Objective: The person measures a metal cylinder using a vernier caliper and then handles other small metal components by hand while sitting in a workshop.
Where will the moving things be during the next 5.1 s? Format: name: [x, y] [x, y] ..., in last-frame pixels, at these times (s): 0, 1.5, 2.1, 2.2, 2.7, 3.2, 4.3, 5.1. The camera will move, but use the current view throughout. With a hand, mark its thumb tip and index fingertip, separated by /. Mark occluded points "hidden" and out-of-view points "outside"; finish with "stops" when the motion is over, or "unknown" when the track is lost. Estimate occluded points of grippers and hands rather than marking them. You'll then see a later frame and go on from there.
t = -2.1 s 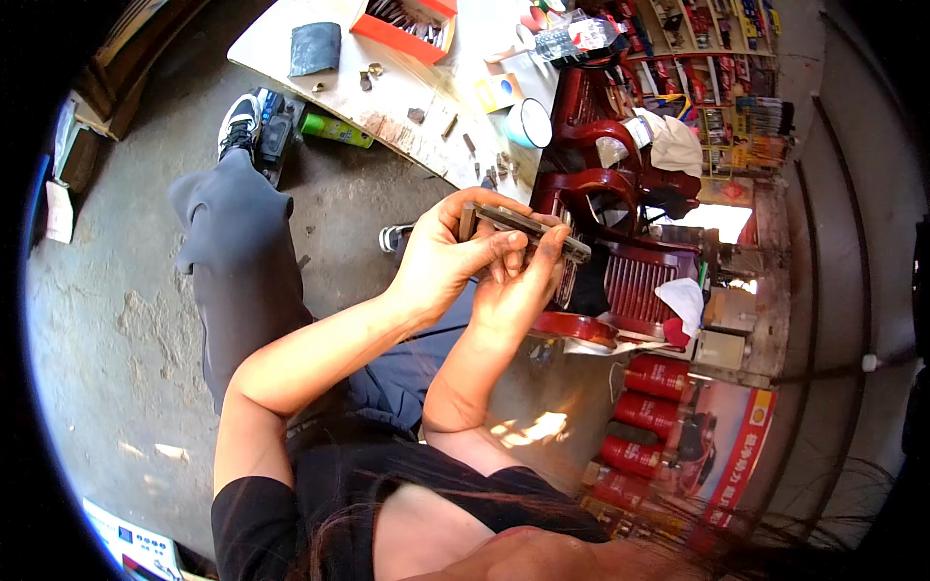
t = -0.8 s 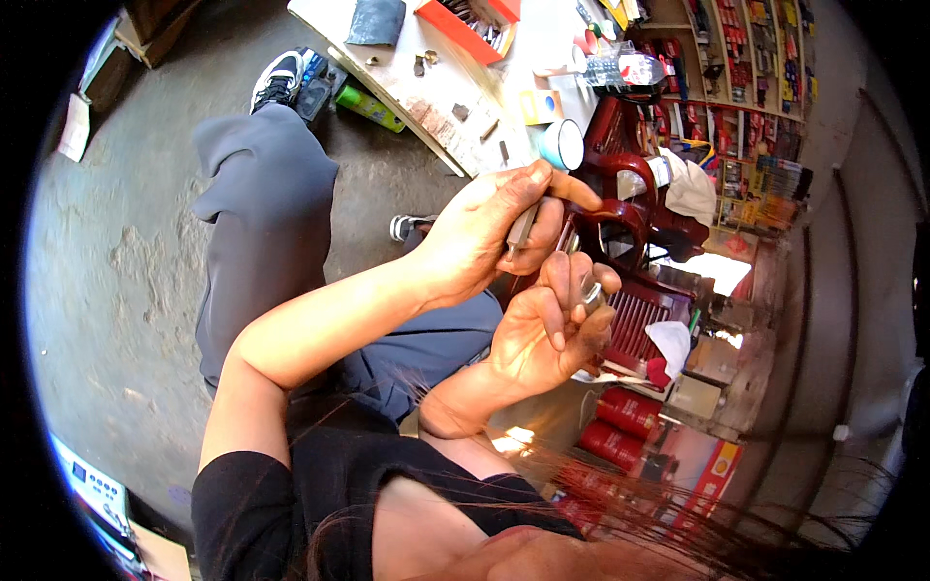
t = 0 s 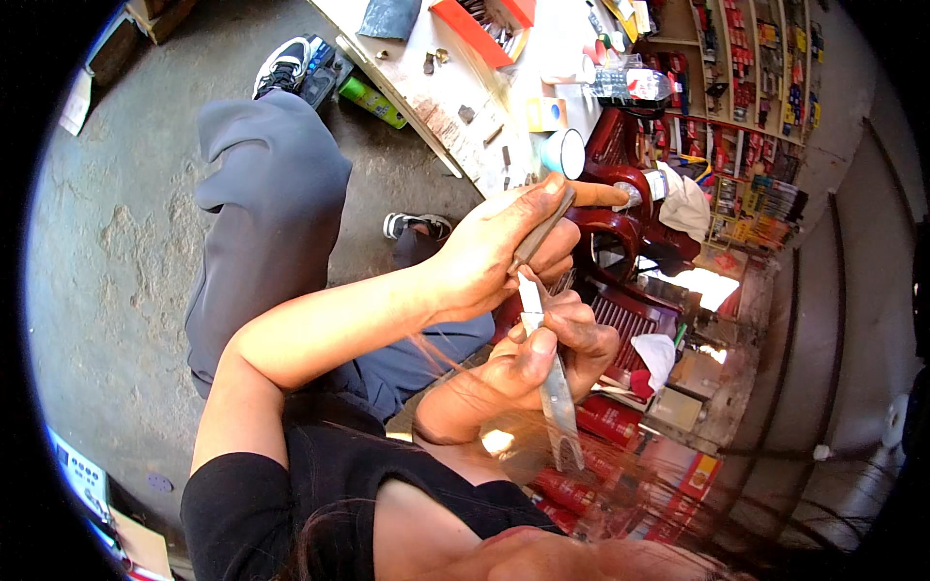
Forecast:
silver utility knife: [554, 379] [570, 373] [558, 371] [559, 372] [562, 372] [559, 368] [566, 363] [565, 362]
small flat dark brown piece: [542, 229] [548, 241] [542, 241] [543, 242] [540, 241] [536, 237] [534, 238] [530, 252]
left hand: [562, 173]/[617, 203] [568, 188]/[606, 235] [567, 186]/[604, 235] [570, 186]/[605, 236] [565, 188]/[604, 230] [558, 188]/[597, 228] [556, 189]/[593, 227] [561, 200]/[572, 239]
right hand: [553, 339]/[559, 318] [567, 341]/[576, 314] [534, 311]/[549, 313] stops

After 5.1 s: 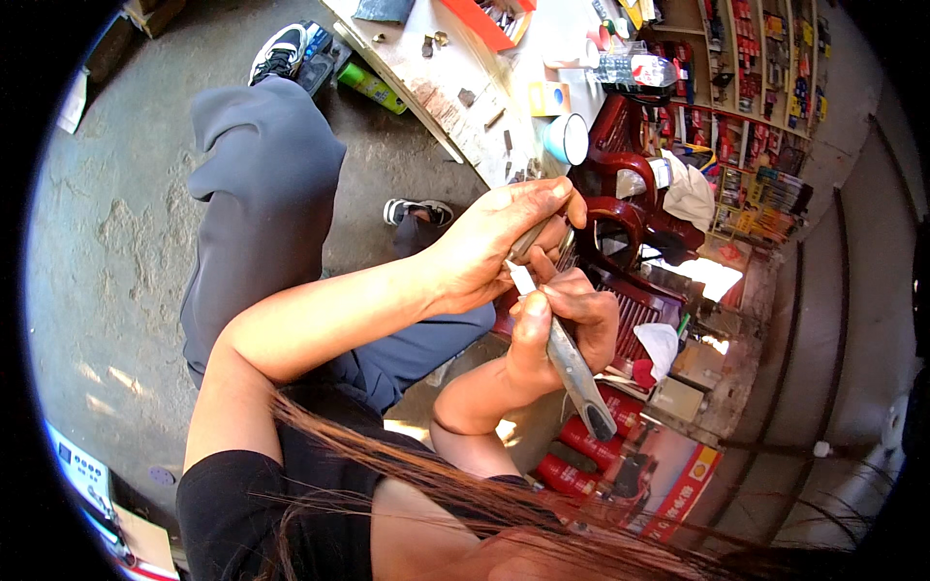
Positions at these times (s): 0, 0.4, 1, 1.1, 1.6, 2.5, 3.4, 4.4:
silver utility knife: [565, 353] [570, 357] [576, 356] [573, 358] [556, 370] stops
left hand: [562, 181]/[573, 223] [569, 186]/[575, 231] [573, 187]/[575, 233] [575, 189]/[577, 235] [575, 190]/[576, 234] [565, 181]/[592, 235] [557, 182]/[582, 233] [573, 189]/[573, 230]
right hand: [532, 296]/[553, 296] [547, 306]/[561, 303] [553, 313]/[563, 305] [556, 314]/[567, 307] [543, 319]/[557, 312] [542, 314]/[552, 309] [540, 312]/[554, 311] [557, 317]/[566, 315]

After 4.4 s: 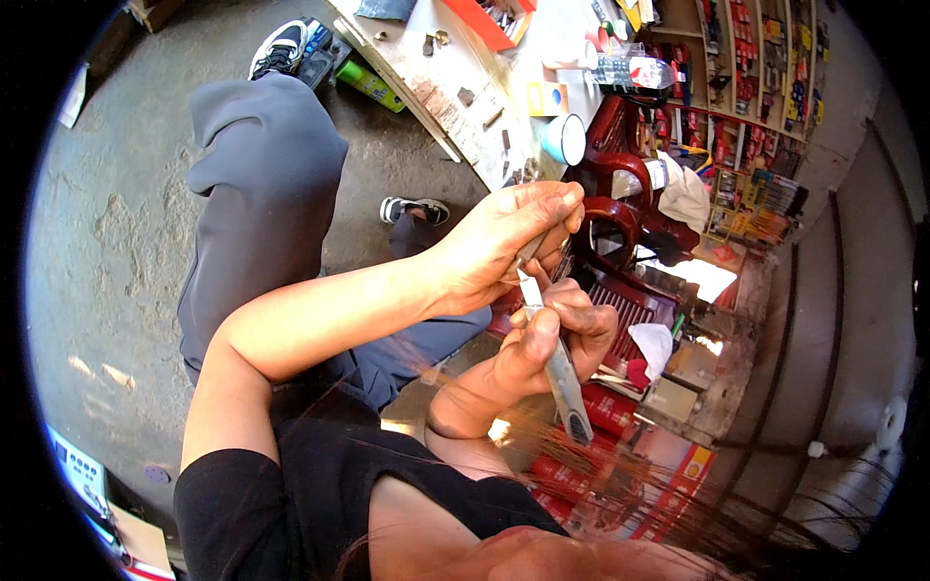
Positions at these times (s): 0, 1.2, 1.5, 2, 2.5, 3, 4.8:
silver utility knife: [557, 360] [566, 355] [555, 357] [557, 356] [533, 350] [545, 358] [567, 363]
small flat dark brown piece: [532, 247] [532, 246] [528, 243] [528, 244] [529, 234] [533, 236] [541, 226]
left hand: [573, 187]/[572, 228] [582, 187]/[561, 217] [577, 186]/[564, 208] [576, 187]/[563, 209] [567, 176]/[559, 199] [569, 169]/[554, 211] [571, 167]/[596, 217]
right hand: [557, 313]/[565, 311] [560, 310]/[567, 307] [552, 307]/[563, 309] [550, 309]/[558, 307] [534, 292]/[550, 298] [542, 316]/[560, 302] [561, 307]/[579, 299]

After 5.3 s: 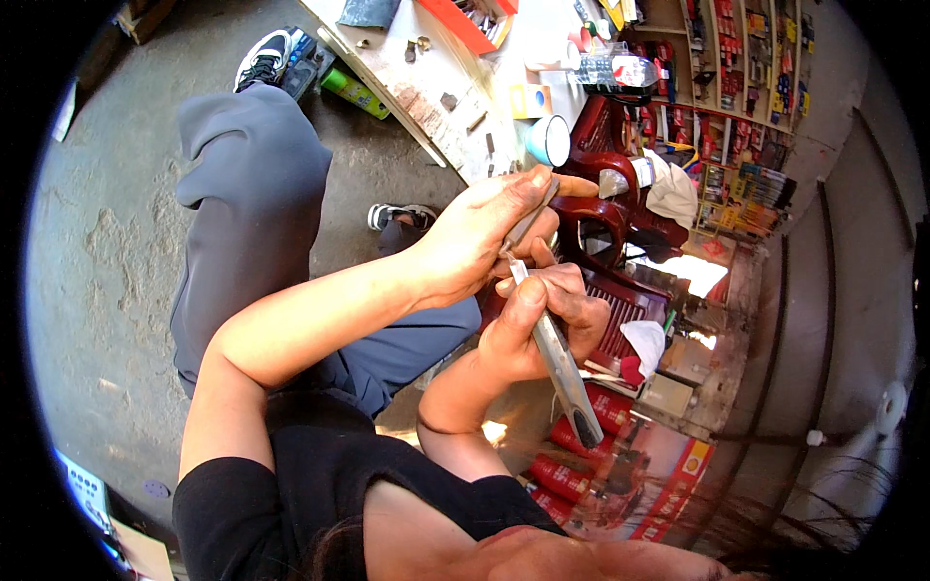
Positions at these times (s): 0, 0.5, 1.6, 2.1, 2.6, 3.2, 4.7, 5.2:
small flat dark brown piece: [529, 218] [526, 220] [520, 225] [520, 225] [526, 225] [515, 230] [515, 248] [513, 249]
left hand: [544, 173]/[584, 194] [543, 177]/[582, 203] [540, 178]/[573, 209] [536, 180]/[568, 210] [542, 178]/[572, 212] [533, 182]/[557, 211] [550, 198]/[551, 219] unknown

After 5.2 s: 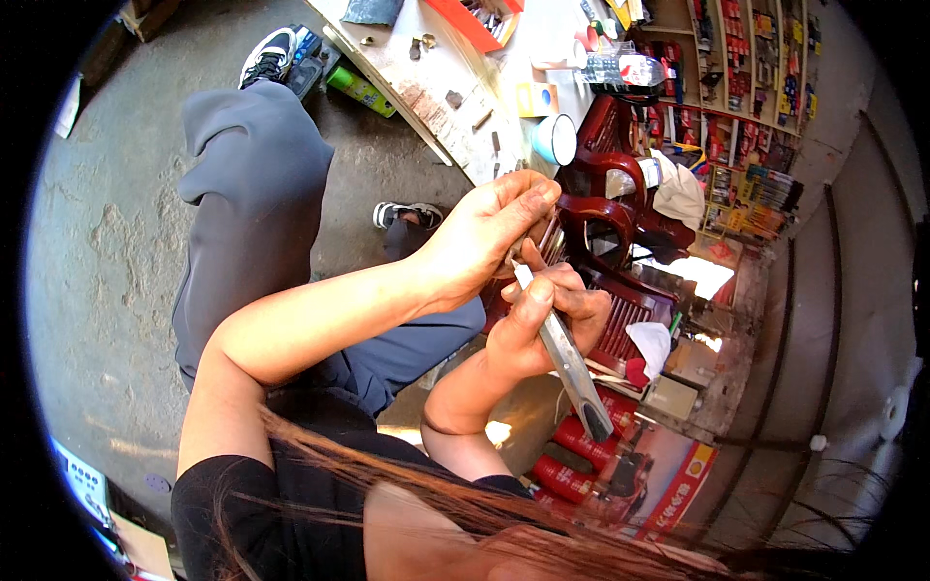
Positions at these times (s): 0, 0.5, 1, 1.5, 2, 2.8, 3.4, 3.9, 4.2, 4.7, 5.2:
silver utility knife: [564, 350] [571, 344] [561, 341] [568, 341] [574, 340] [568, 341] [574, 340] [569, 337] [552, 339] [527, 329] [594, 342]
small flat dark brown piece: [517, 247] [515, 248] [514, 244] [515, 247] [512, 254] [510, 252] [508, 253] [516, 247] [526, 240] [534, 237] [533, 236]
right hand: [547, 280]/[552, 293] [555, 284]/[558, 289] [540, 275]/[546, 286] [549, 277]/[555, 289] [553, 283]/[555, 292] [546, 279]/[548, 290] [545, 281]/[546, 287] [554, 279]/[555, 289] [538, 283]/[551, 263] [512, 263]/[545, 255] [592, 311]/[569, 280]

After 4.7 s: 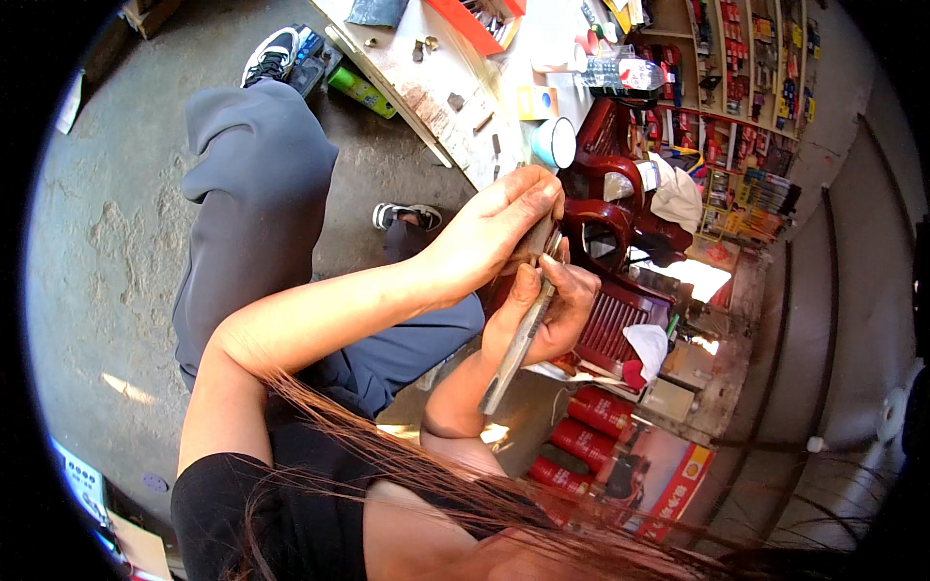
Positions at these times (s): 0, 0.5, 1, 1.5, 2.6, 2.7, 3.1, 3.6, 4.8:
silver utility knife: [527, 328] [593, 341] [574, 349] [572, 347] [573, 343] [571, 342] [565, 339] [571, 332] [575, 331]
small flat dark brown piece: [535, 238] [533, 238] [527, 235] [524, 235] stops
left hand: [556, 185]/[558, 214] [551, 184]/[553, 221] [548, 182]/[555, 210] [551, 184]/[549, 205] [556, 183]/[544, 205] [555, 185]/[542, 207] [545, 183]/[536, 205] [552, 186]/[541, 203] [557, 187]/[538, 212]
right hand: [513, 263]/[545, 256] [591, 310]/[569, 281] [560, 296]/[561, 294] [554, 288]/[559, 294] [561, 283]/[559, 291] [559, 284]/[560, 291] [543, 272]/[550, 286] [555, 277]/[554, 284] [556, 284]/[555, 283]

